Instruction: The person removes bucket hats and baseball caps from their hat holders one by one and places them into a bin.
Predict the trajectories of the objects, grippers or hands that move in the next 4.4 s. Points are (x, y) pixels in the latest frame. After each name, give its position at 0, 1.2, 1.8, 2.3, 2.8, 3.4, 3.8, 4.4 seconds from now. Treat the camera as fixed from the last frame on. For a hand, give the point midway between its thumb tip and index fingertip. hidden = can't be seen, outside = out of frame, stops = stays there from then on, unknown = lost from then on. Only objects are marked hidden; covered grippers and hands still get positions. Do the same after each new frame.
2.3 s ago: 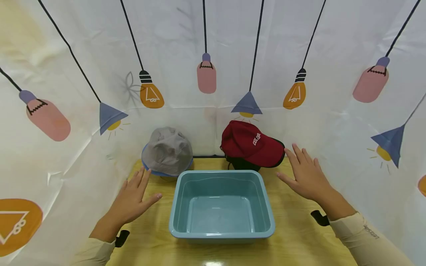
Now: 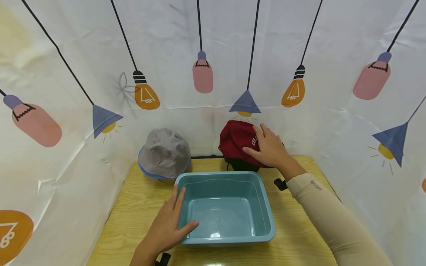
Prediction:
red baseball cap: (241, 142) (239, 140) (238, 138) (239, 137) (240, 133) (238, 137) (236, 141) (233, 150)
right hand: (251, 137) (246, 139) (248, 136) (249, 135) (253, 132) (253, 136) (253, 139) (248, 148)

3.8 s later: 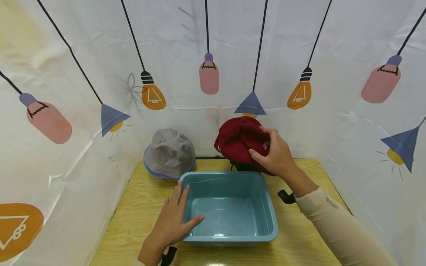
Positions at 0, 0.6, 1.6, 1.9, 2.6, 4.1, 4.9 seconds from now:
red baseball cap: (242, 142) (238, 151) (230, 170) (229, 177) (221, 194) (219, 209) (217, 220)
right hand: (259, 140) (253, 150) (243, 170) (240, 176) (230, 191) (223, 202) (208, 209)

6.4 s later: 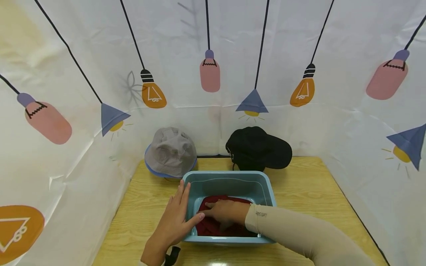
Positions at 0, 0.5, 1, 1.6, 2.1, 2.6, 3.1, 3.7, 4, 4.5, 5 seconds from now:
right hand: (209, 226) (211, 228) (209, 228) (208, 227) (210, 224) (202, 214) (204, 206) (208, 189) (210, 182) (218, 165) (226, 154)

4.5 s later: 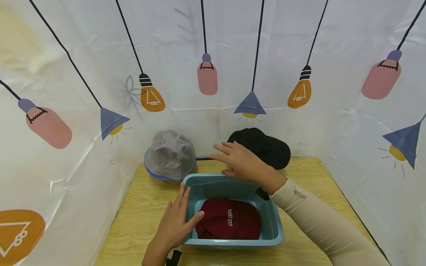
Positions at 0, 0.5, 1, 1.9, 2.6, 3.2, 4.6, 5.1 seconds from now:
black baseball cap: (260, 146) (260, 146) (260, 146) (260, 146) (260, 146) (248, 146) (250, 142) (250, 141)
right hand: (217, 166) (224, 155) (228, 149) (235, 143) (241, 140) (244, 141) (255, 134) (259, 132)

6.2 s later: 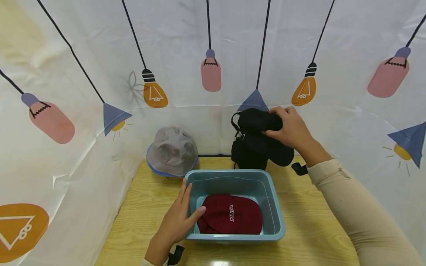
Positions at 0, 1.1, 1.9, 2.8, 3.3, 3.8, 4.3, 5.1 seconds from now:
black baseball cap: (261, 134) (255, 138) (248, 149) (240, 164) (235, 175) (233, 181) (230, 190) (224, 199)
right hand: (270, 122) (265, 129) (257, 138) (247, 153) (240, 164) (236, 170) (230, 181) (222, 191)

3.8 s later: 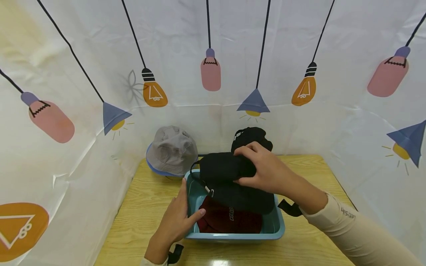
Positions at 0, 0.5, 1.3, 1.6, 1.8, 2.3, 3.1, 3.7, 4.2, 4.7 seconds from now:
black baseball cap: (232, 180) (230, 189) (224, 198) (224, 201) (224, 203) (224, 207) (223, 210) (221, 213) stops
right hand: (235, 169) (229, 180) (222, 190) (220, 193) (220, 195) (219, 201) (217, 200) (212, 204) (209, 212) (210, 221)

